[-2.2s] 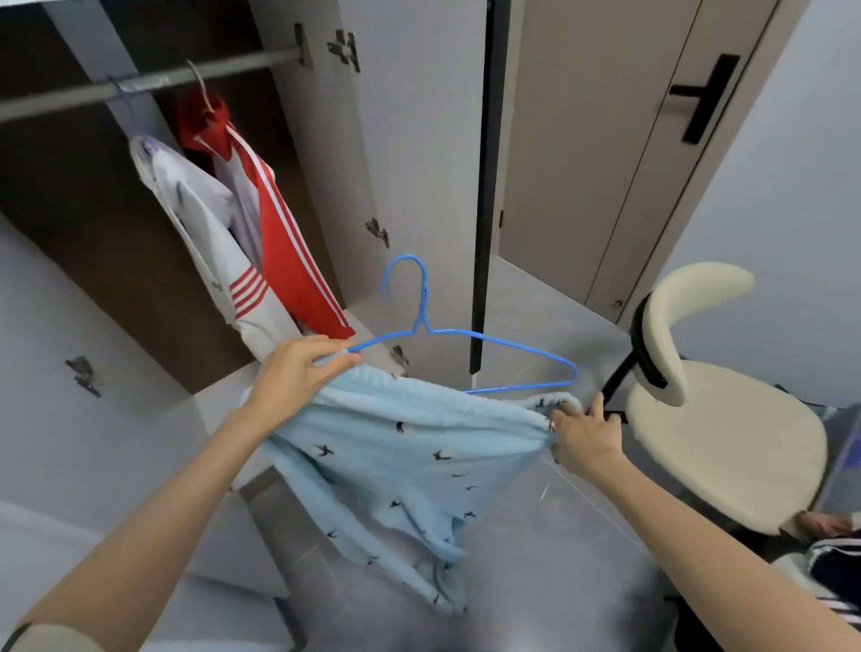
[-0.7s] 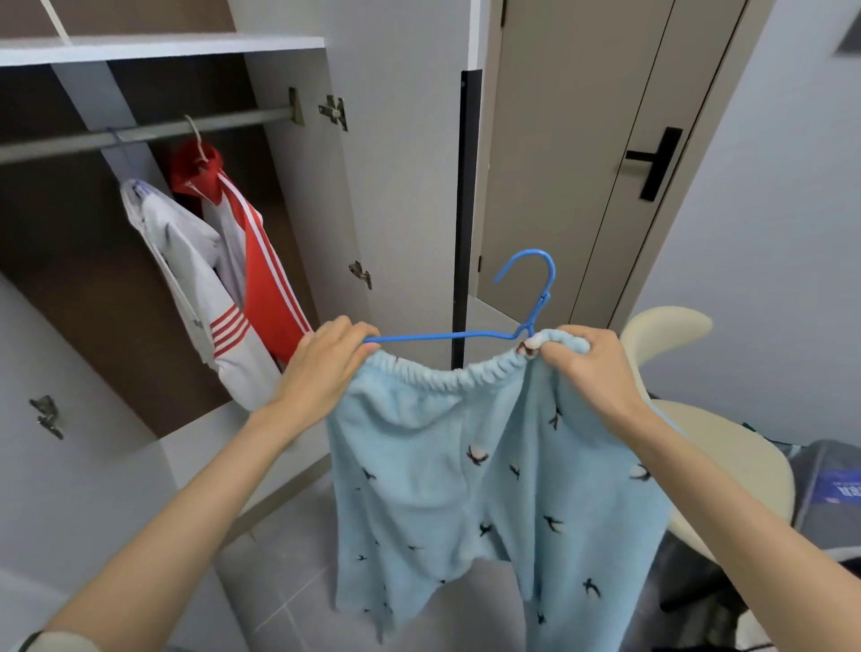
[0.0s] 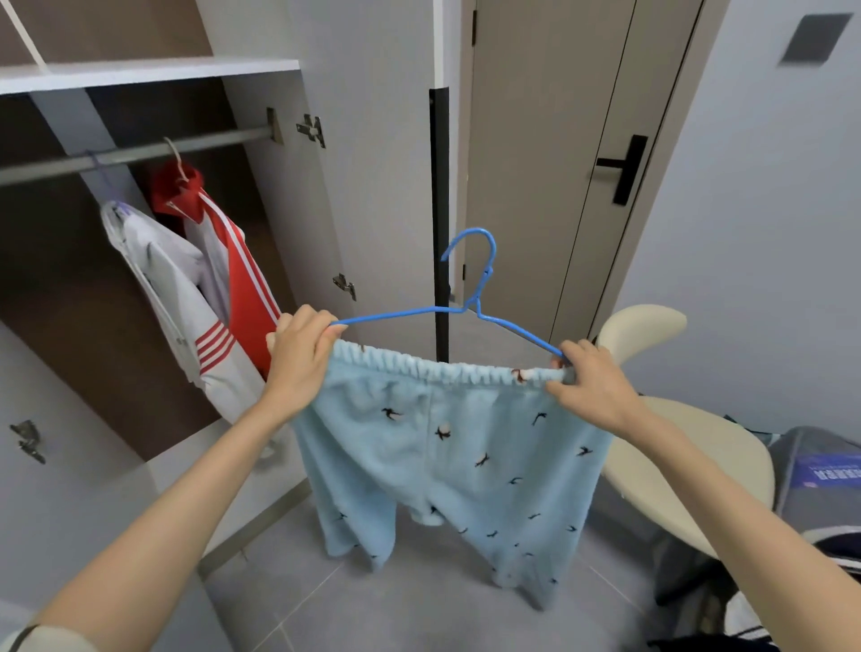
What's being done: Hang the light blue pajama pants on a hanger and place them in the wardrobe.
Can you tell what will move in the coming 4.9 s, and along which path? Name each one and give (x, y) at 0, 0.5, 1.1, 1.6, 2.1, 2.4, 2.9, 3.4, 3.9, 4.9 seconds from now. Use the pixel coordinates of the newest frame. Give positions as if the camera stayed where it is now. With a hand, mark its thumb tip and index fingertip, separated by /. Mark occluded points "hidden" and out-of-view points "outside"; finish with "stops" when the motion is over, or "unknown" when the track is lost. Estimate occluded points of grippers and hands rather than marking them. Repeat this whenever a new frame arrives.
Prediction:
light blue pajama pants: (444, 450) (431, 447) (461, 451) (435, 431) (433, 398) (422, 417) (421, 463) (405, 475) (378, 415) (367, 466)
blue clothes hanger: (474, 309) (472, 317) (469, 292) (460, 254) (456, 231) (409, 268) (387, 365) (409, 320) (362, 273) (301, 312)
left hand: (332, 321)/(336, 337) (398, 311)/(359, 274) (450, 333)/(461, 342) (455, 297)/(464, 322) (434, 270)/(427, 320) (396, 308)/(412, 317) (374, 395)/(373, 405) (383, 348)/(388, 356) (365, 317)/(371, 319) (329, 308)/(359, 315)
right hand: (547, 381)/(562, 375) (466, 316)/(486, 336) (473, 289)/(455, 290) (494, 294)/(458, 273) (476, 355)/(473, 336) (485, 340)/(490, 344) (512, 335)/(516, 332) (496, 445)/(502, 438) (469, 302)/(459, 302) (379, 345)/(391, 349)

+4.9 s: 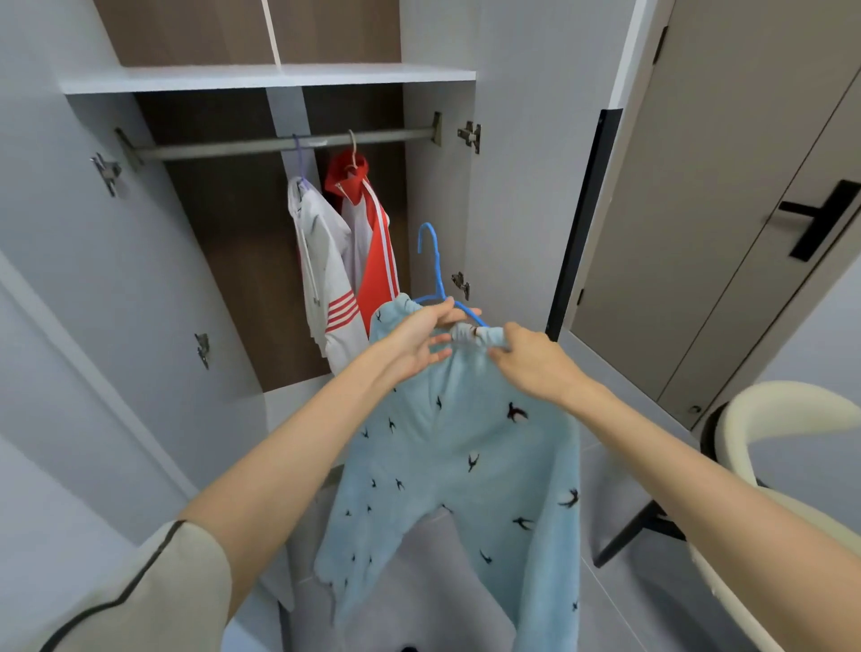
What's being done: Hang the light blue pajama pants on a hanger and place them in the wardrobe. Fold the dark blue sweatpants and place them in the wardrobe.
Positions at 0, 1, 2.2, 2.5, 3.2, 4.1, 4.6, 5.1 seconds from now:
light blue pajama pants: (457, 450) (359, 99) (388, 105) (378, 101) (464, 265) stops
blue clothes hanger: (443, 298) (433, 156) (402, 165) stops
left hand: (455, 301)/(480, 313) (370, 185)/(364, 165) (374, 204)/(367, 185) (373, 201)/(370, 181) (410, 279)/(418, 263) (820, 625)/(850, 601) outside outside
right hand: (493, 346)/(502, 352) (444, 176)/(444, 186) (417, 195)/(419, 196) (426, 198)/(426, 183) (460, 289)/(454, 279) outside outside outside

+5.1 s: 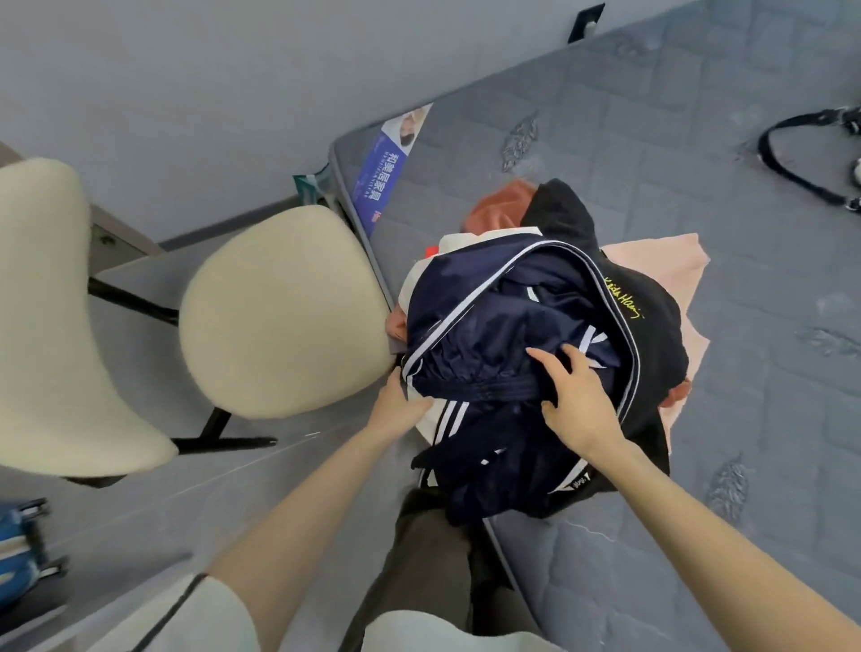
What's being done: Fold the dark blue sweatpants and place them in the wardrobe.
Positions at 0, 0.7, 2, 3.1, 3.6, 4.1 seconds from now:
dark blue sweatpants with white stripes: (511, 363) (486, 357) hidden hidden hidden hidden
left hand: (431, 401)/(408, 365) (362, 353)/(345, 332) unknown
right hand: (548, 401)/(531, 347) (523, 362)/(530, 348) unknown

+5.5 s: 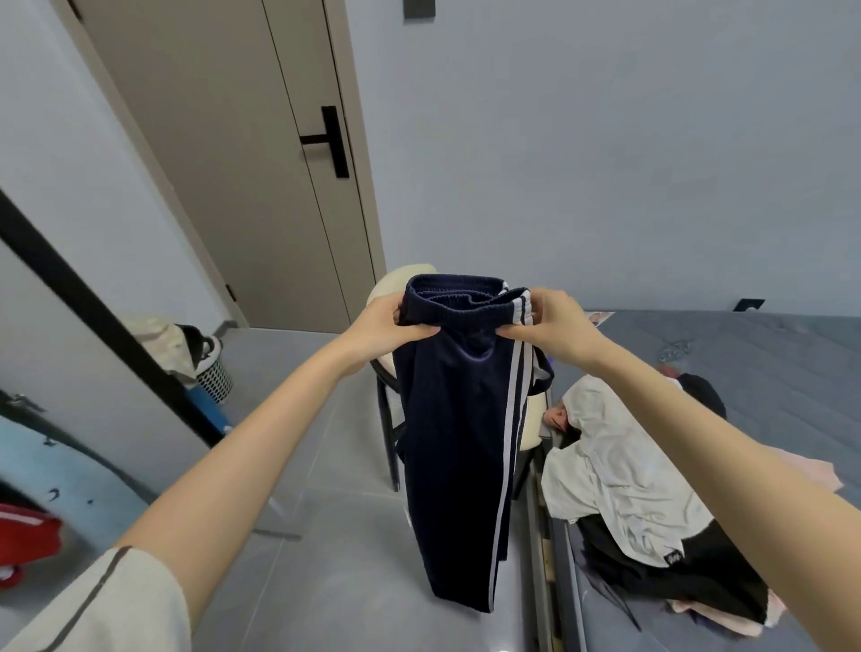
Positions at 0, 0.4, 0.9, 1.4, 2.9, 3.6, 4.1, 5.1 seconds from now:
dark blue sweatpants with white stripes: (461, 437) (493, 335) (479, 263) (487, 244) (483, 336) (482, 386) (482, 402) (490, 386)
left hand: (439, 327)/(443, 300) (480, 259)/(481, 246) (479, 191)/(479, 182) (486, 167)/(481, 167) (469, 334)/(468, 343) (457, 423)/(455, 422) (470, 401)/(451, 390) (468, 370)/(463, 374)
right hand: (496, 328)/(497, 316) (533, 265)/(530, 255) (524, 197)/(514, 185) (524, 173)/(516, 168) (514, 355)/(499, 344) (509, 444)/(492, 431) (497, 406)/(517, 404) (513, 370)/(516, 367)

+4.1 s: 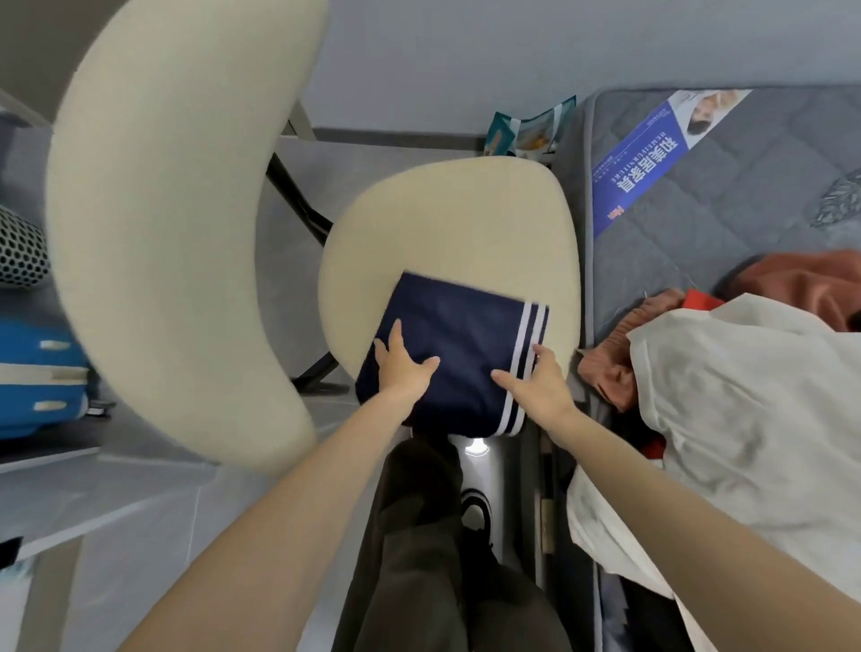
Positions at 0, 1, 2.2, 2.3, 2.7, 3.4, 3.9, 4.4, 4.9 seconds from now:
dark blue sweatpants with white stripes: (460, 354) (480, 342) hidden hidden hidden outside hidden hidden hidden
left hand: (435, 356)/(397, 321) (431, 295)/(420, 297) unknown
right hand: (493, 372)/(530, 349) (536, 305)/(543, 299) unknown

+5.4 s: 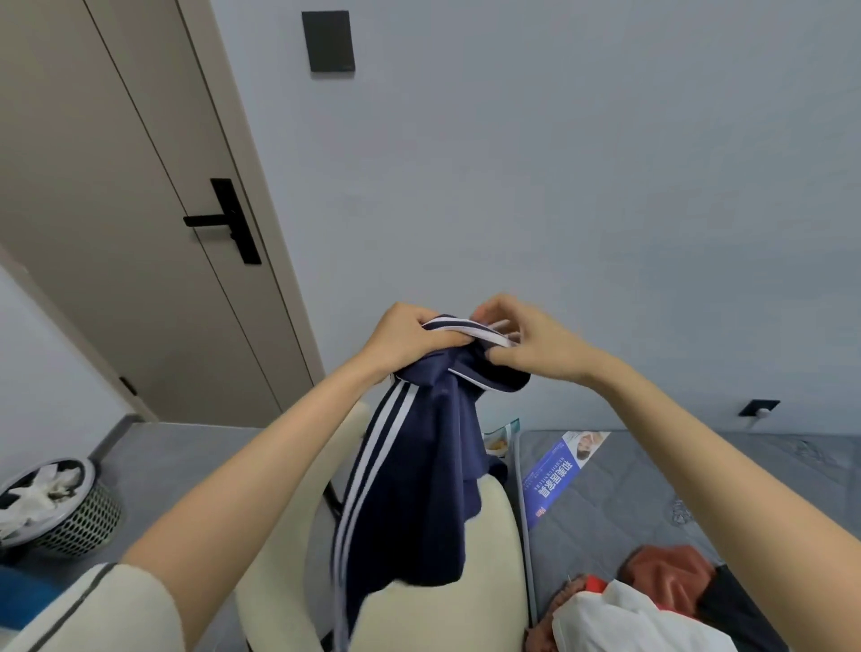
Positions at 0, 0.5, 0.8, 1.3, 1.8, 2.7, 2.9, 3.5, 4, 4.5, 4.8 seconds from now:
dark blue sweatpants with white stripes: (424, 450) (478, 431) (457, 420) (473, 403) (476, 405) (434, 394) (441, 384) (427, 398) (425, 361) (364, 227) (365, 221)
left hand: (470, 336)/(459, 341) (444, 366)/(445, 354) (429, 316)/(426, 319) (463, 400)/(439, 345) (372, 386)/(376, 386) (319, 302)/(343, 295) (326, 273)/(331, 270) (417, 284)/(409, 259) (388, 243)/(378, 235) outside outside/(334, 28)
right hand: (489, 352)/(472, 324) (506, 299)/(486, 288) (504, 343)/(496, 315) (511, 274)/(514, 286) (560, 296)/(580, 306) (511, 321)/(508, 316) (525, 286)/(518, 276) (432, 305)/(439, 303) (446, 225)/(478, 209) outside outside/(438, 20)

